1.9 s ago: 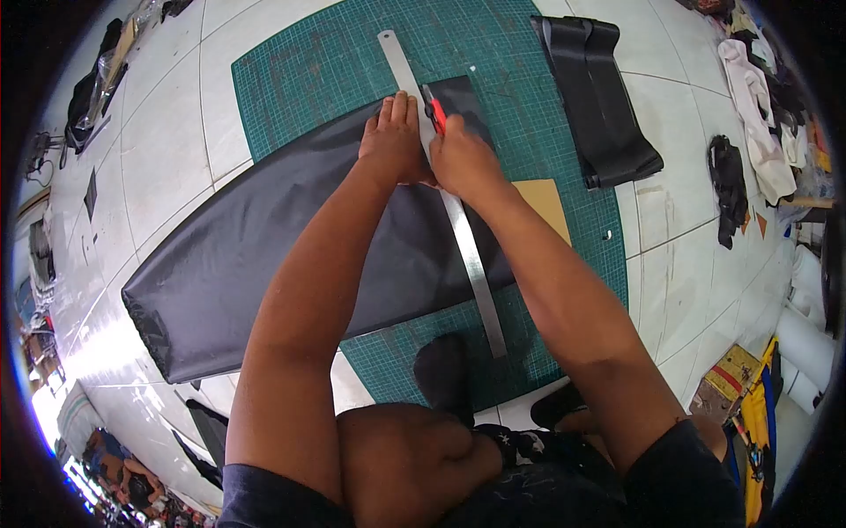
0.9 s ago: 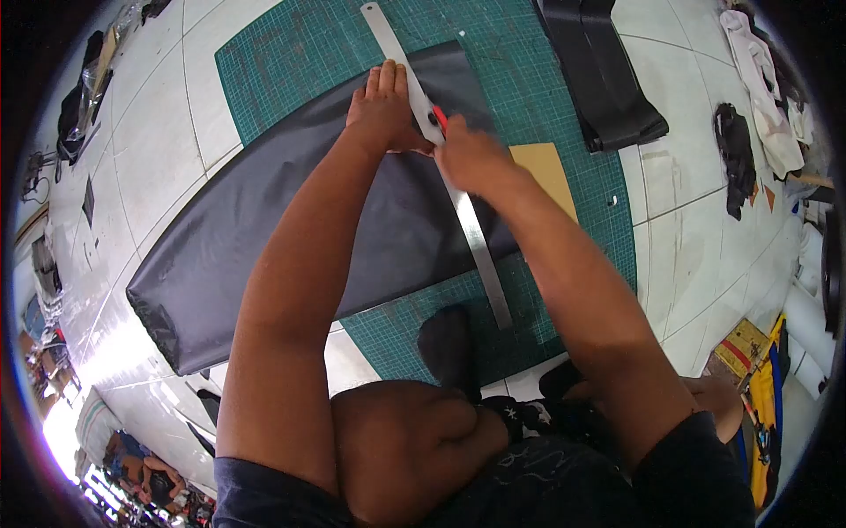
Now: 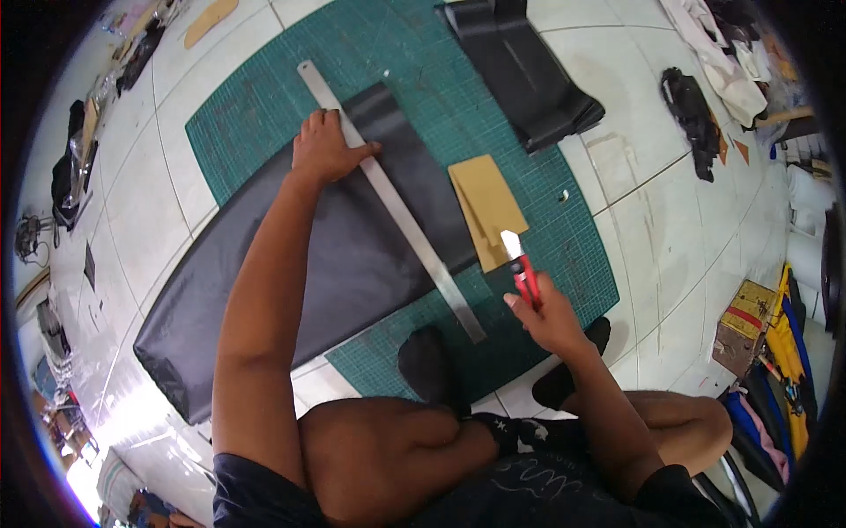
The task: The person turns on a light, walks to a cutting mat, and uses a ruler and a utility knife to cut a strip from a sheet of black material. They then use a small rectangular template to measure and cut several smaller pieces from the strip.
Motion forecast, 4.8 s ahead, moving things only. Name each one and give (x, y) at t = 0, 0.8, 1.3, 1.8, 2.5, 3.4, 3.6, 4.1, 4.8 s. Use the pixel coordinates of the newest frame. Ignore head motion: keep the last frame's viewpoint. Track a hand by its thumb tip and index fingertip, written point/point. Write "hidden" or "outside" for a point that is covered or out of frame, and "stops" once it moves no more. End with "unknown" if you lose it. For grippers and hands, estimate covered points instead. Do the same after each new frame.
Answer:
red utility knife: (525, 275) (572, 244) (573, 254) stops
folded black material strip: (418, 178) (425, 178) (401, 61) (516, 52) (502, 79) stops
left hand: (373, 150)/(332, 105) (372, 101)/(365, 92) outside outside (426, 46)/(398, 35) stops
right hand: (514, 295)/(523, 291) (562, 245)/(582, 234) (438, 191)/(452, 161) (546, 121)/(562, 110) (539, 117)/(550, 104) (520, 14)/outside (518, 11)/outside (508, 9)/outside (493, 9)/outside

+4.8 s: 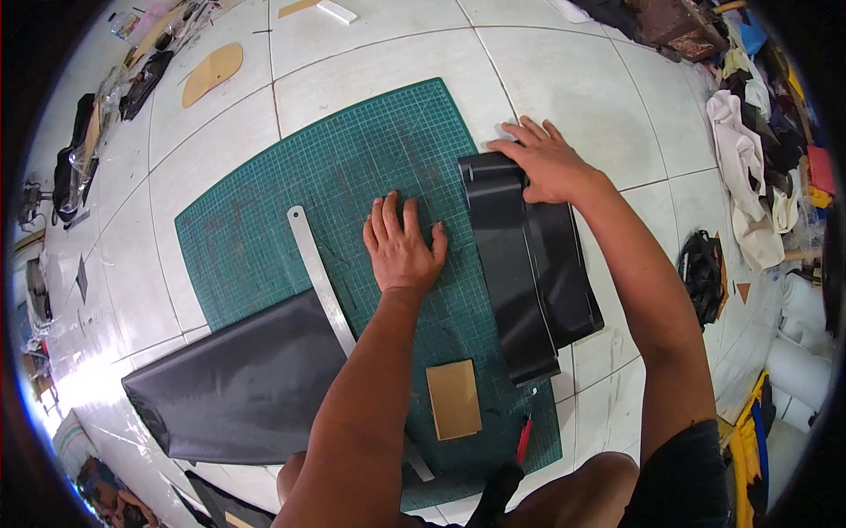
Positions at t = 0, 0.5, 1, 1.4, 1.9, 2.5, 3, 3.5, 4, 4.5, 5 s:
long steel ruler: (346, 343) (346, 343) (346, 343) (346, 343) (346, 343) (353, 350) (353, 353) (351, 357) (347, 359) (343, 360) (346, 366)
tan rectangular cardboard template: (453, 399) (453, 399) (453, 399) (453, 399) (453, 399) (453, 399) (453, 399) (412, 412) (325, 362) (319, 371) (318, 373)
left hand: (434, 226)/(407, 199) (438, 225)/(410, 197) (381, 287)/(375, 249) (277, 419)/(268, 400) (303, 340)/(285, 308) (301, 340)/(281, 306) (307, 341)/(288, 310) (326, 376)/(286, 316) (329, 381)/(285, 315) (316, 383)/(282, 316) unknown
right hand: (528, 192)/(489, 147) (525, 227)/(509, 181) (461, 446)/(457, 414) (432, 481)/(423, 454) (398, 467)/(421, 448) (383, 473)/(399, 466) (445, 409)/(491, 385) (425, 391)/(446, 367) (331, 329)/(349, 309) stops

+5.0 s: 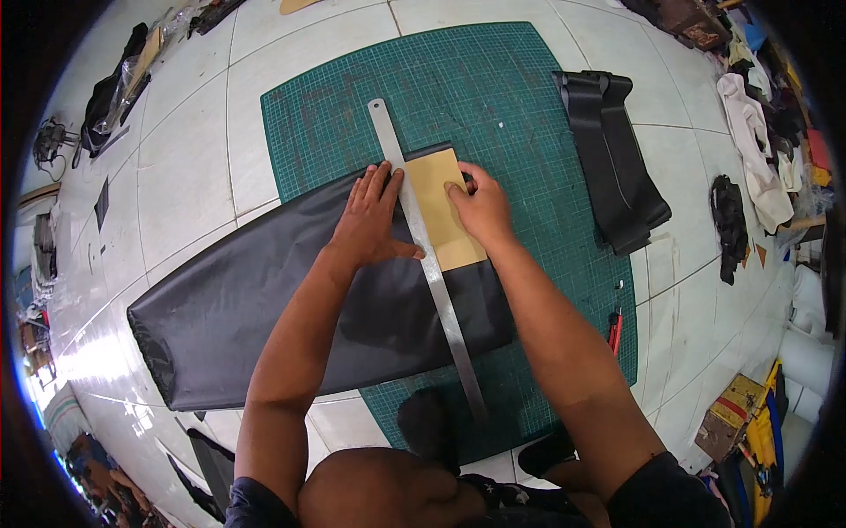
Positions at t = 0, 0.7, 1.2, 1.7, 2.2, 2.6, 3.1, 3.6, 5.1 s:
red utility knife: (616, 327) (616, 327) (616, 327) (616, 327) (616, 327) (622, 330) (509, 262) (415, 178) (488, 387)
tan rectangular cardboard template: (446, 210) (545, 321) (496, 379) (498, 381) (530, 377) stops
right hand: (447, 184)/(460, 174) (567, 292)/(576, 276) (496, 362)/(513, 339) (496, 363)/(510, 336) (569, 340)/(588, 325) (612, 326)/(626, 314) (498, 278)/(507, 253) (411, 196)/(429, 192) (490, 410)/(490, 385)

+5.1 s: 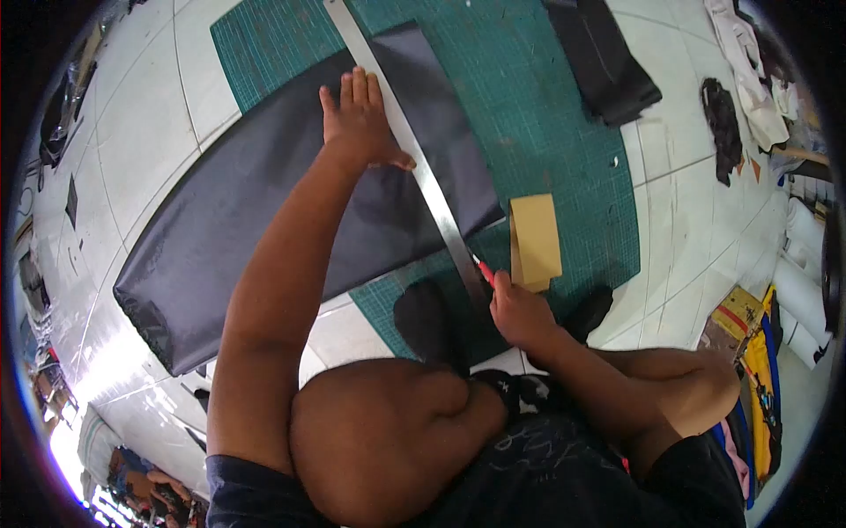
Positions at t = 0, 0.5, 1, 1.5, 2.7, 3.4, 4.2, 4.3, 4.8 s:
red utility knife: (486, 273) (414, 83) (376, 58) (372, 47) (494, 284) (610, 239) stops
folded black material strip: hidden hidden hidden hidden (444, 130) (444, 130) (469, 80) (481, 89) (496, 114)
left hand: (406, 171)/(369, 75) (405, 168)/(366, 75) (403, 167)/(372, 75) (403, 166)/(374, 76) (407, 169)/(368, 72) (387, 44)/(377, 35) outside outside (449, 27)/(441, 24)
right hand: (492, 298)/(489, 271) (416, 106)/(427, 101) (375, 73)/(396, 69) (372, 62)/(389, 54) (492, 301)/(496, 279) (599, 243)/(612, 244) (521, 178)/(520, 166) (538, 178)/(534, 171) (531, 180)/(541, 170)

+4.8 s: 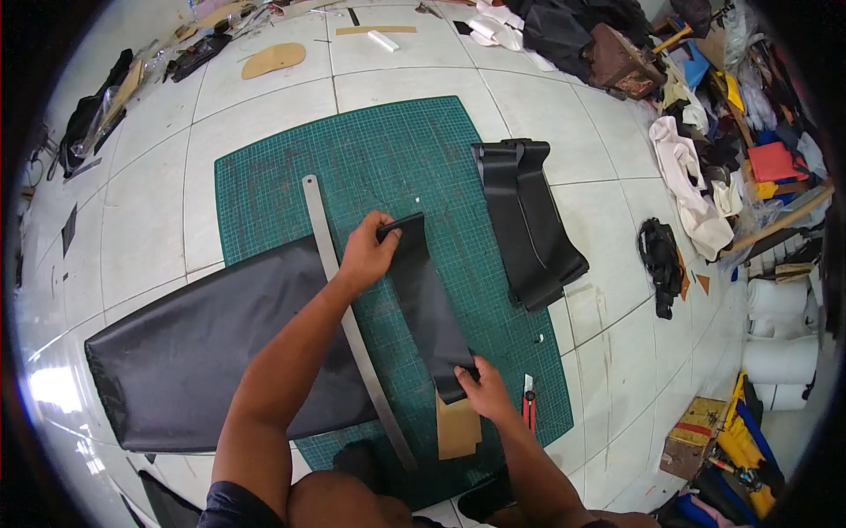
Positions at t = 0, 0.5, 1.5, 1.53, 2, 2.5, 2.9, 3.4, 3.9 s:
folded black material strip: (428, 309) (433, 309) (430, 304) (430, 304) (429, 303) (429, 301) (429, 302) (433, 307) (477, 228)
right hand: (452, 368)/(467, 354) (505, 268)/(519, 249) (533, 169)/(531, 145) (533, 168)/(532, 145) (526, 167)/(525, 142) (518, 171)/(498, 139) (518, 171)/(499, 143) (426, 258)/(442, 220) (491, 301)/(491, 289)

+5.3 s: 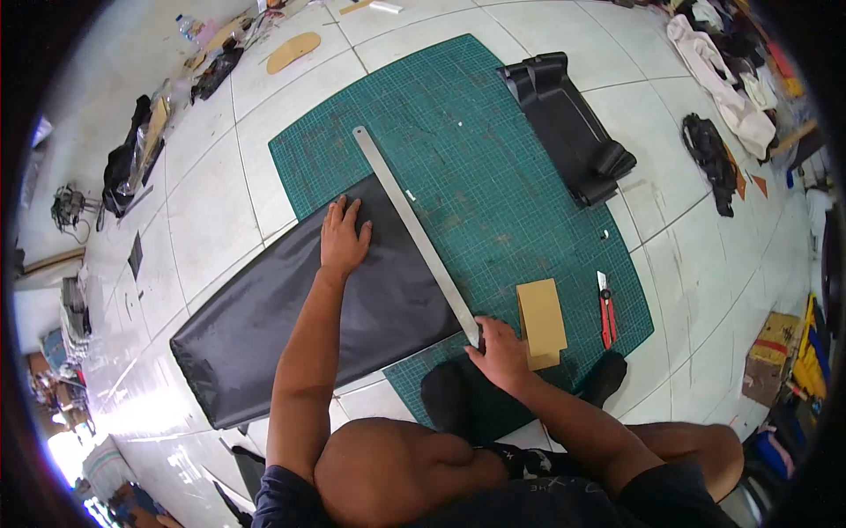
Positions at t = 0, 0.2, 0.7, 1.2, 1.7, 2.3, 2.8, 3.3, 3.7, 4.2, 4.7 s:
long steel ruler: (418, 236) (412, 234) (389, 254) (400, 271) (405, 270) (400, 269) (399, 264) (398, 263) (398, 263) (402, 271) (402, 271)
tan rectangular cardboard template: (542, 322) (542, 322) (542, 322) (542, 322) (582, 319) (554, 292) (401, 220) (397, 221) (398, 221) (411, 224) (479, 359)
left hand: (367, 224)/(356, 200) (356, 234)/(346, 208) (331, 257)/(314, 235) (372, 242)/(344, 203) (389, 245)/(348, 197) (375, 263)/(344, 200) stops
right hand: (463, 348)/(477, 317) (453, 344)/(468, 318) (433, 360)/(443, 333) (475, 316)/(495, 303) (573, 307)/(598, 298) (548, 259)/(570, 247) (393, 187)/(408, 183) (385, 189)/(401, 186) (387, 190)/(401, 186) (399, 193)/(412, 185) (472, 337)/(484, 323)

